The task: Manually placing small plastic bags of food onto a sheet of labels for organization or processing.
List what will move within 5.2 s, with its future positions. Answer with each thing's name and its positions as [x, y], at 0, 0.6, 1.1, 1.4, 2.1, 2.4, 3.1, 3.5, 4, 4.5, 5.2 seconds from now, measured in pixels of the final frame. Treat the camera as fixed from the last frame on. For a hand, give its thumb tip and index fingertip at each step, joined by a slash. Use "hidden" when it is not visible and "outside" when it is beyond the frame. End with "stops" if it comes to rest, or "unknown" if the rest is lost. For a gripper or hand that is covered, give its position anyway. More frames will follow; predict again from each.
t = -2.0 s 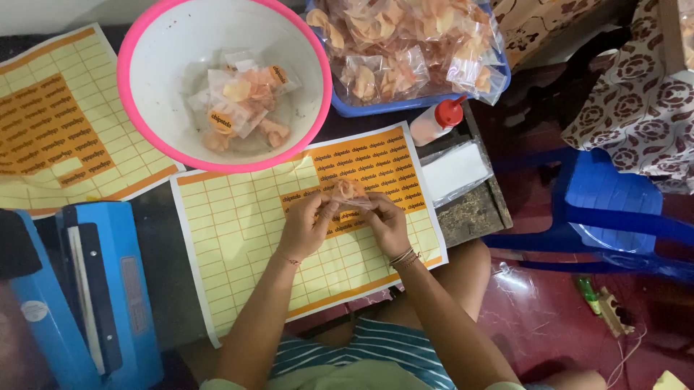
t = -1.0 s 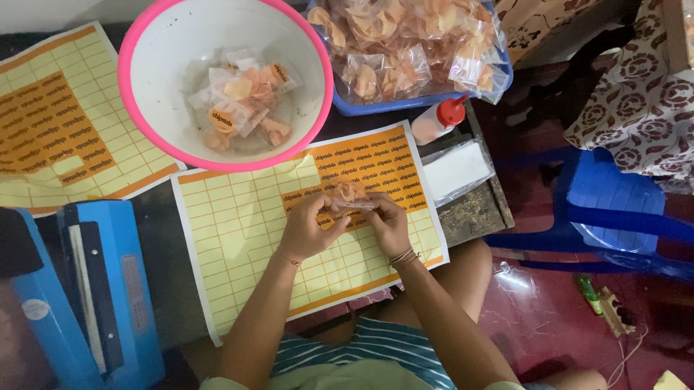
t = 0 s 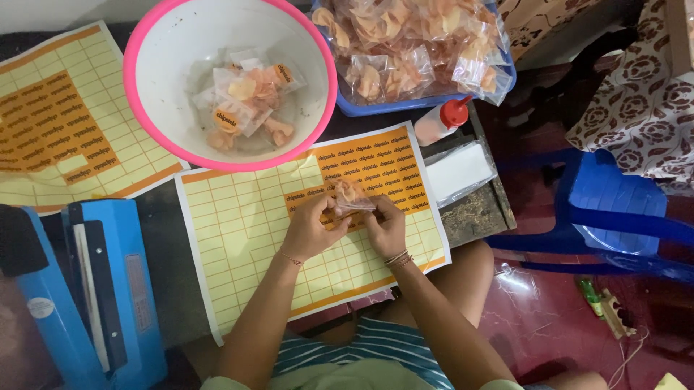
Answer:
left hand: [351, 219]/[337, 216] [350, 217]/[338, 216] [349, 218]/[335, 203] [346, 218]/[336, 194] [348, 214]/[341, 189] [347, 213]/[340, 188] [344, 209]/[339, 182] stops

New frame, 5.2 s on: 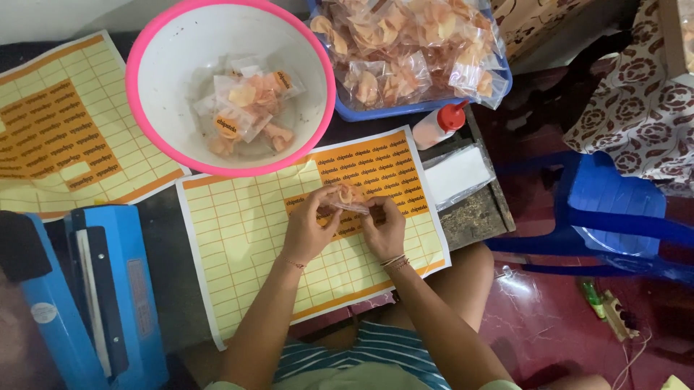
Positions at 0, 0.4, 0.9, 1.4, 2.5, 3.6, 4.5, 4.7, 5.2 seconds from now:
small clear snack bag: [347, 197] [348, 197] [351, 197] [353, 201] [354, 205] [352, 212] stops
left hand: [339, 210]/[336, 186] [338, 209]/[334, 186] [340, 206]/[338, 189] [336, 204]/[343, 188] [339, 204]/[341, 194] [337, 216]/[352, 205] [336, 216]/[352, 212] stops
right hand: [365, 210]/[365, 205] [368, 209]/[366, 206] [373, 212]/[368, 208] [373, 213]/[372, 215] [368, 218]/[364, 219] [364, 210]/[360, 201] [355, 213]/[359, 217] [356, 212]/[360, 217] [359, 210]/[356, 213]

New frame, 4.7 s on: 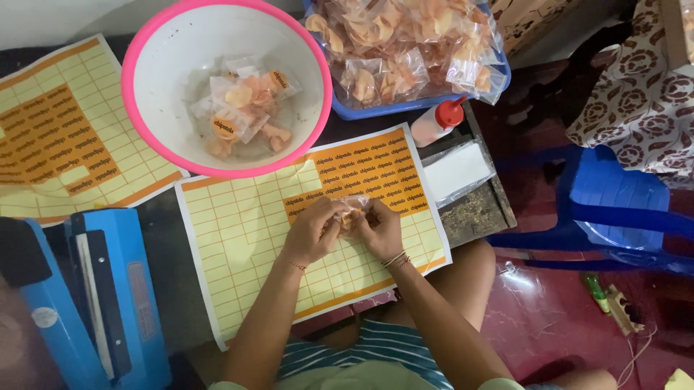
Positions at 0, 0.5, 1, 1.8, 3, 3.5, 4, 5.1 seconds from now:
left hand: [336, 216]/[350, 213] [338, 212]/[348, 212] [335, 210]/[348, 208] [335, 208]/[345, 197] [347, 218]/[340, 194] [346, 209]/[348, 204] stops

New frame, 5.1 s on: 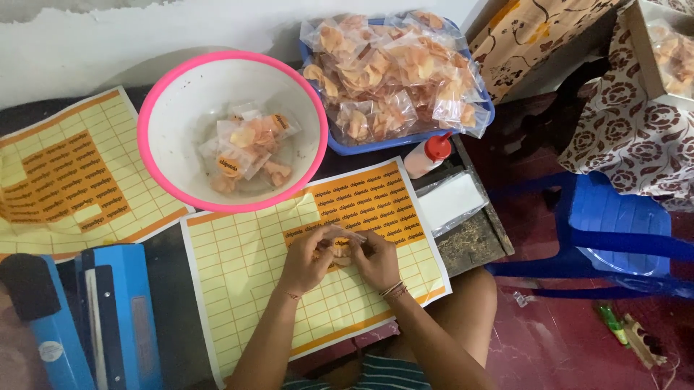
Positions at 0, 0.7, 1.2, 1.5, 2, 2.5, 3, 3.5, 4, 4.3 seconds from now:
left hand: [334, 245]/[343, 230] [333, 241]/[341, 230] [341, 240]/[339, 235] [339, 239]/[343, 234] [341, 239]/[342, 236] [336, 237]/[338, 233] [337, 238]/[337, 233] [336, 236]/[339, 234] [324, 237]/[336, 222] [313, 221]/[329, 212]

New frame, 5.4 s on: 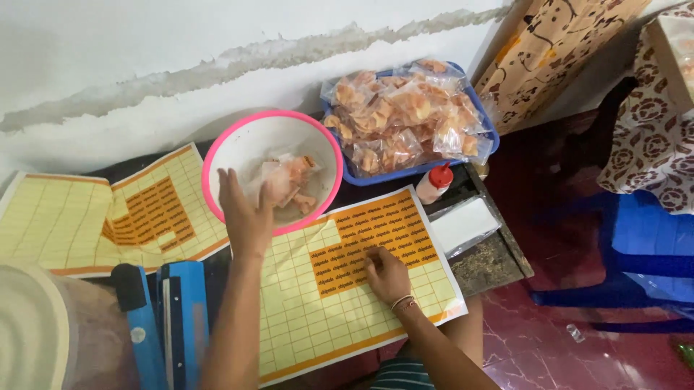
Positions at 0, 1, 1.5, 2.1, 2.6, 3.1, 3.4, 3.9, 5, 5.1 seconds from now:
small clear snack bag: [402, 148] [398, 140] [400, 142] [399, 148] [392, 151] [358, 261] [357, 251] stops
left hand: [270, 182]/[231, 168] [303, 283]/[295, 266] [302, 283]/[294, 266] [314, 284]/[303, 258] [315, 285]/[306, 258] [343, 265]/[315, 247] [342, 275]/[320, 249] [338, 268]/[327, 255] [330, 261]/[327, 257] [331, 261]/[328, 256]
right hand: [366, 259]/[366, 255] [383, 152]/[399, 129] [379, 146]/[410, 123] [380, 156]/[408, 130] [382, 165]/[397, 135] [356, 271]/[349, 240] [359, 272]/[366, 239] [366, 268]/[372, 241] stops

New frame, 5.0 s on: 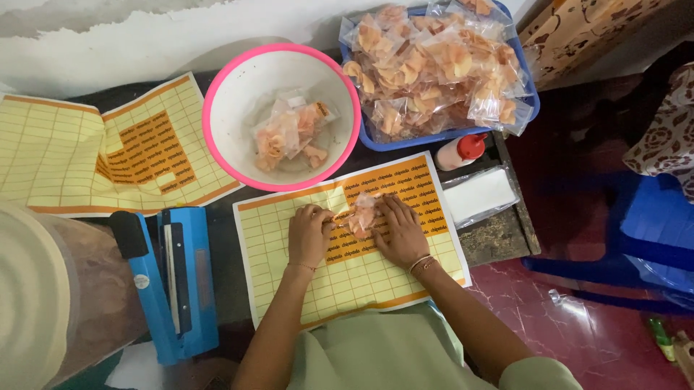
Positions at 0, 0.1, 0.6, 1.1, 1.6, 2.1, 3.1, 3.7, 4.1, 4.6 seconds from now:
small clear snack bag: [362, 216] [362, 215] [361, 217] [364, 219] [370, 221] [373, 214] [362, 210] [359, 247] [367, 240] [360, 234]
orange label sticker: [340, 217] [341, 217] [341, 218] [342, 221] [342, 221] [342, 216] [343, 206] [339, 238] [333, 232] [344, 244]
left hand: [334, 222]/[331, 217] [335, 222]/[333, 216] [336, 226]/[336, 220] [339, 223]/[339, 222] [336, 227]/[334, 218] [377, 223]/[368, 205] [372, 214]/[343, 197] [354, 248]/[348, 225] [337, 239]/[320, 218] [351, 256]/[352, 238]
right hand: [372, 232]/[379, 206] [373, 232]/[379, 206] [372, 231]/[377, 205] [373, 232]/[370, 207] [383, 226]/[377, 203] [269, 342]/[254, 346] [405, 233]/[404, 229] [367, 234]/[362, 226] [371, 228]/[373, 227] [365, 245]/[364, 236]

